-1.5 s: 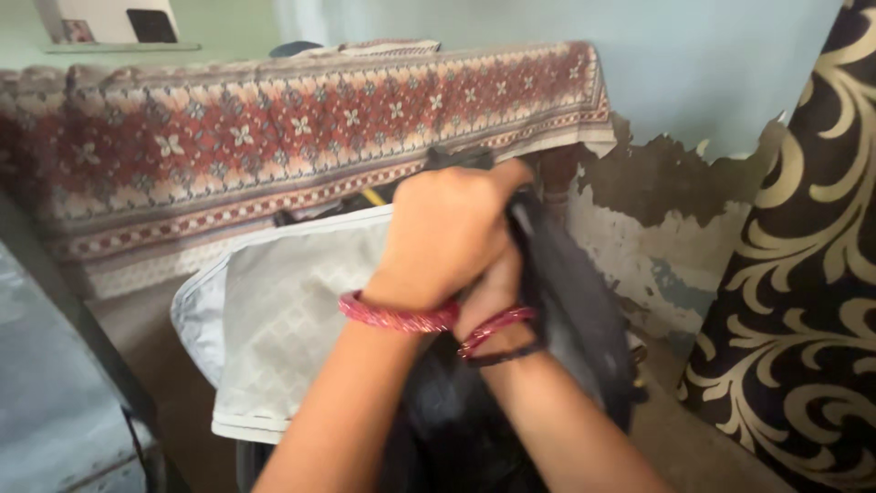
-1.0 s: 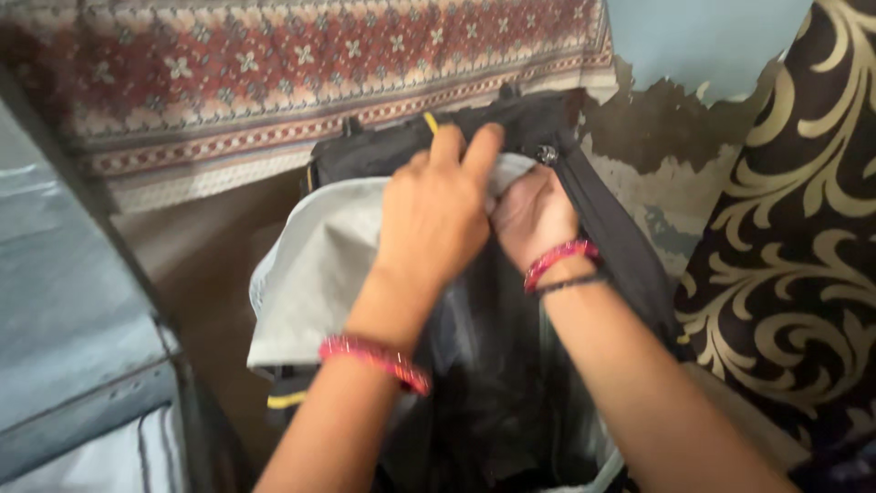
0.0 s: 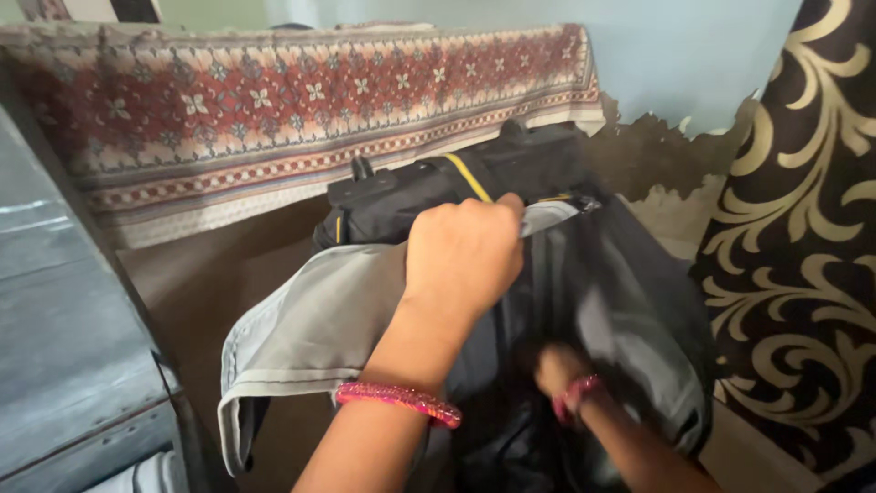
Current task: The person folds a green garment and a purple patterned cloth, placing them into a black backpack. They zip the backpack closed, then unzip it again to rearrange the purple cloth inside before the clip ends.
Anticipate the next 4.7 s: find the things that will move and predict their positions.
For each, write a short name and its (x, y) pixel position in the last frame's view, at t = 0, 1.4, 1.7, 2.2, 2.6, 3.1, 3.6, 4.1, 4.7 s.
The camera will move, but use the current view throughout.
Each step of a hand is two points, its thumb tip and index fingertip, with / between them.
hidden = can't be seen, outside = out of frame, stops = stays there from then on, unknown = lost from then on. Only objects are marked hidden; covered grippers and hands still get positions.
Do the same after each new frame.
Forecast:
black wheeled duffel bag with yellow trim: (513, 322) (532, 346) (531, 348) (532, 353) (535, 353) (538, 352) (535, 357) (531, 372) (540, 364)
left hand: (503, 228)/(500, 227) (508, 251)/(522, 229) (508, 247)/(521, 231) (502, 255)/(516, 232) (508, 256)/(521, 232) (516, 260)/(525, 239) (513, 261)/(521, 244) (523, 271)/(524, 266) (524, 268)/(525, 263)
right hand: (538, 366)/(537, 360) (447, 345)/(438, 315) (492, 455)/(461, 430) (517, 352)/(524, 308) outside/(530, 460) outside/(535, 467) (520, 462)/(528, 434) (495, 435)/(502, 411) (505, 476)/(508, 452)

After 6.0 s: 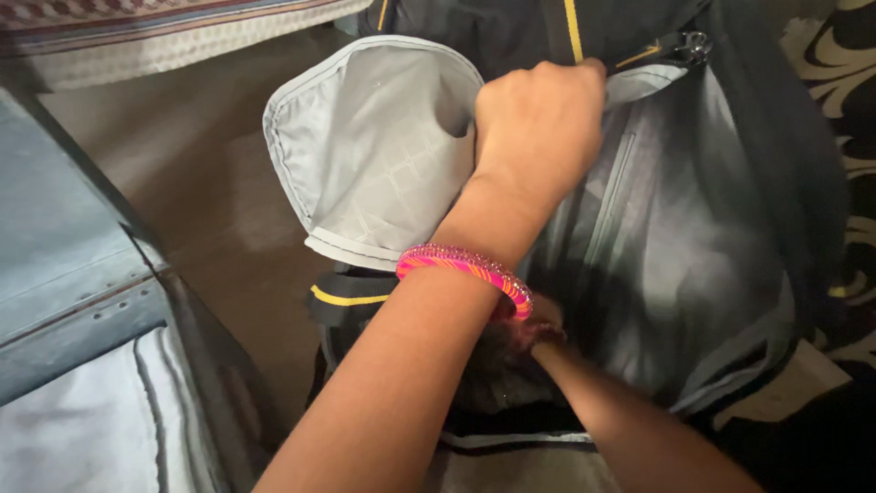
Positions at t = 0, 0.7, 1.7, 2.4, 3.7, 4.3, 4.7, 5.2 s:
black wheeled duffel bag with yellow trim: (582, 226) (582, 215) (509, 178) (493, 262) (465, 289) (447, 292) (437, 280) (440, 280)
left hand: (576, 103)/(582, 97) (569, 93)/(600, 31) (413, 159)/(481, 98) (329, 339)/(347, 299) (333, 179)/(309, 202) (314, 195)/(297, 214) (306, 200)/(295, 214) (333, 203)/(319, 200)
right hand: (491, 324)/(496, 310) (524, 216)/(517, 220) (484, 125)/(484, 108) (493, 210)/(497, 197) (476, 312)/(494, 271) (478, 336)/(488, 296) (556, 393)/(548, 362) (634, 352)/(625, 326)

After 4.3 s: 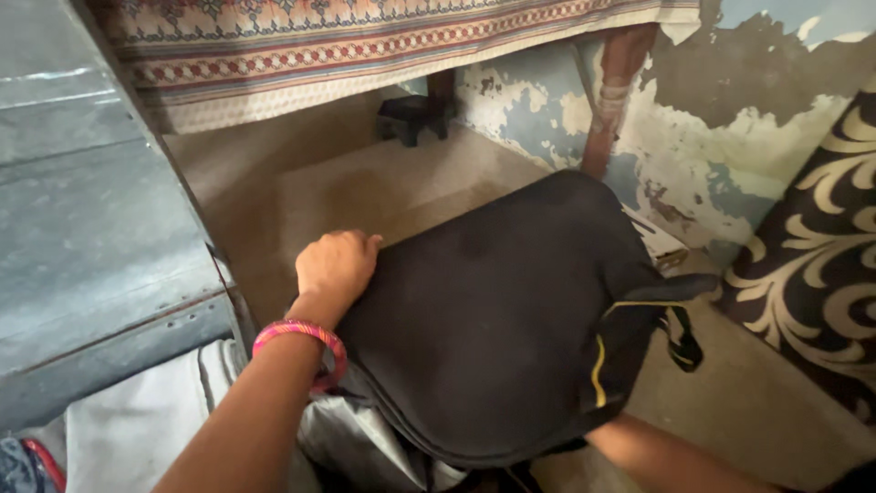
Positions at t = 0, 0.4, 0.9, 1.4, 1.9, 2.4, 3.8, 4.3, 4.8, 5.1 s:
black wheeled duffel bag with yellow trim: (486, 329) (476, 316) (481, 317) (474, 319) (474, 319) (474, 319) (499, 319) (520, 323) (520, 335) (517, 339)
left hand: (377, 238)/(360, 253) (369, 241)/(357, 253) (393, 245)/(380, 242) (577, 258)/(571, 243) (616, 237)/(613, 211) (351, 222)/(350, 219) (304, 349)/(298, 368) (328, 369)/(319, 379) (328, 379)/(320, 386) (323, 388)/(315, 393)
right hand: (517, 373)/(526, 335) (592, 435)/(584, 404) (673, 399)/(663, 372) (701, 314)/(708, 308) (665, 230)/(670, 221) (561, 176)/(566, 170) (609, 214)/(628, 211) (581, 202)/(600, 188) (635, 239)/(655, 230) (573, 230)/(537, 201)

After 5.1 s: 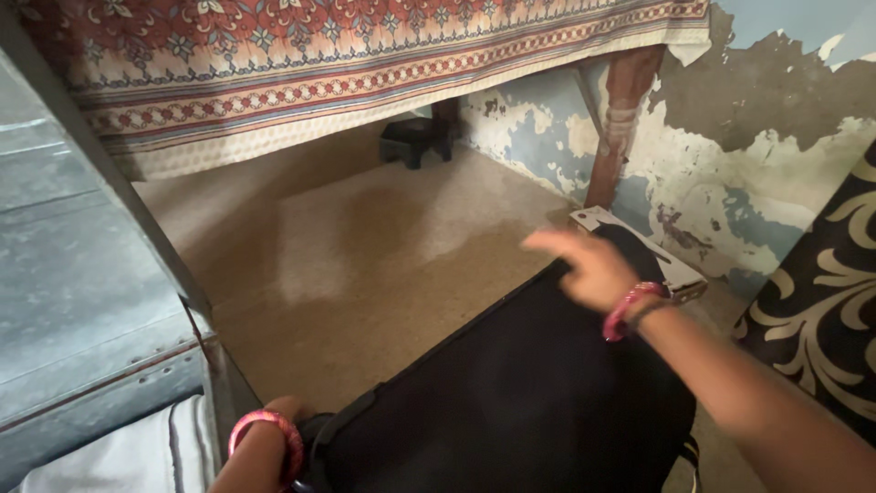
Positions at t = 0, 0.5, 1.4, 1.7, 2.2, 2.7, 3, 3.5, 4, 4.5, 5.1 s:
black wheeled duffel bag with yellow trim: (513, 397) (496, 420) (514, 453) (525, 418) (545, 379) (556, 379) (565, 404) (562, 431) (556, 421) (538, 401) (527, 414)
left hand: (307, 442)/(300, 446) (319, 439)/(314, 441) (321, 450)/(319, 448) (330, 400)/(329, 396) (381, 275)/(370, 272) (384, 276)/(377, 265) (392, 280)/(388, 265) (386, 297)/(375, 284) (424, 328)/(414, 345) (410, 347)/(399, 361) unknown
right hand: (572, 275)/(533, 245) (621, 375)/(572, 360) (621, 323)/(618, 311) (692, 312)/(711, 359) (648, 285)/(648, 269) (623, 336)/(599, 315) (623, 408)/(585, 377) (619, 420)/(582, 394) (600, 390)/(578, 364) (670, 317)/(678, 307) (773, 363)/(787, 364)

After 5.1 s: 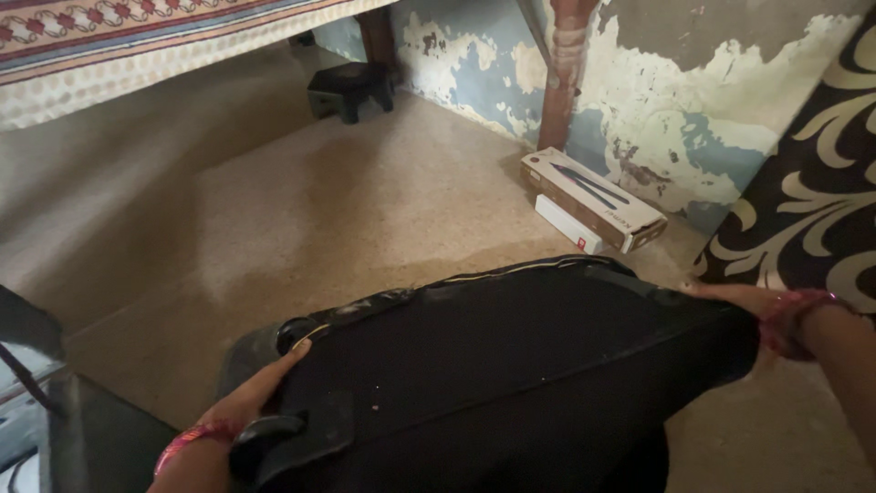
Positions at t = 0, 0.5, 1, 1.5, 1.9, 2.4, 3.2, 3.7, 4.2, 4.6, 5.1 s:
black wheeled duffel bag with yellow trim: (493, 390) (488, 393) (485, 394) (479, 403) (472, 383) (476, 319) (513, 261) (472, 276) (511, 368) (518, 413) (518, 423)
right hand: (755, 310)/(769, 307) (753, 356)/(763, 346) (770, 366)/(778, 346) (672, 309)/(663, 320) (702, 271)/(683, 293) (832, 220)/(793, 228) outside outside/(868, 225) outside outside (807, 352)/(803, 326)

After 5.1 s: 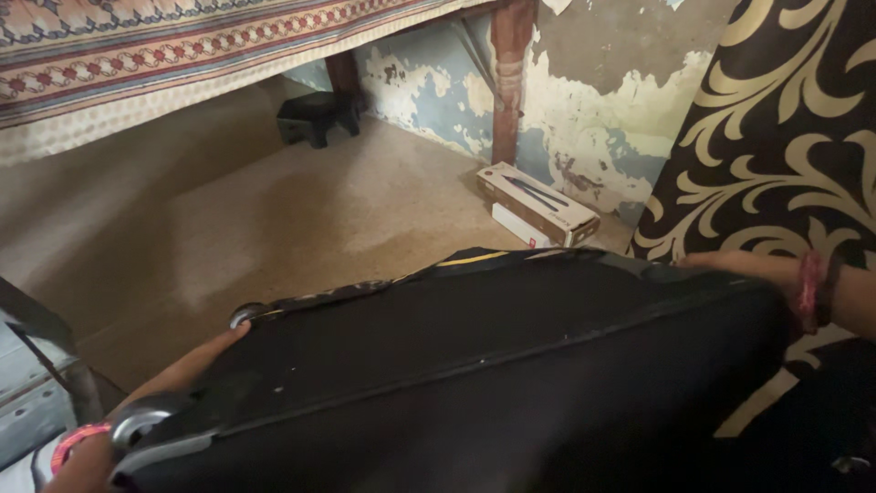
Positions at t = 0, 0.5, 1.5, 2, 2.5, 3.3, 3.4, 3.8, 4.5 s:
black wheeled duffel bag with yellow trim: (465, 377) (448, 383) (427, 427) (425, 428) (411, 369) (427, 330) (425, 330) (413, 331) (397, 320)
left hand: (241, 328)/(251, 355) (252, 335)/(268, 344) (337, 361)/(338, 322) (377, 412)/(377, 353) (424, 474)/(443, 417) (414, 411)/(425, 374) (419, 427)/(432, 391) (402, 433)/(437, 417) (388, 279)/(413, 268)
right hand: (684, 305)/(686, 288) (645, 313)/(639, 287) (510, 368)/(479, 336) (509, 385)/(463, 330) (473, 312)/(443, 258) (457, 270)/(436, 222) (456, 268)/(435, 222) (481, 288)/(459, 254) (562, 337)/(554, 331)

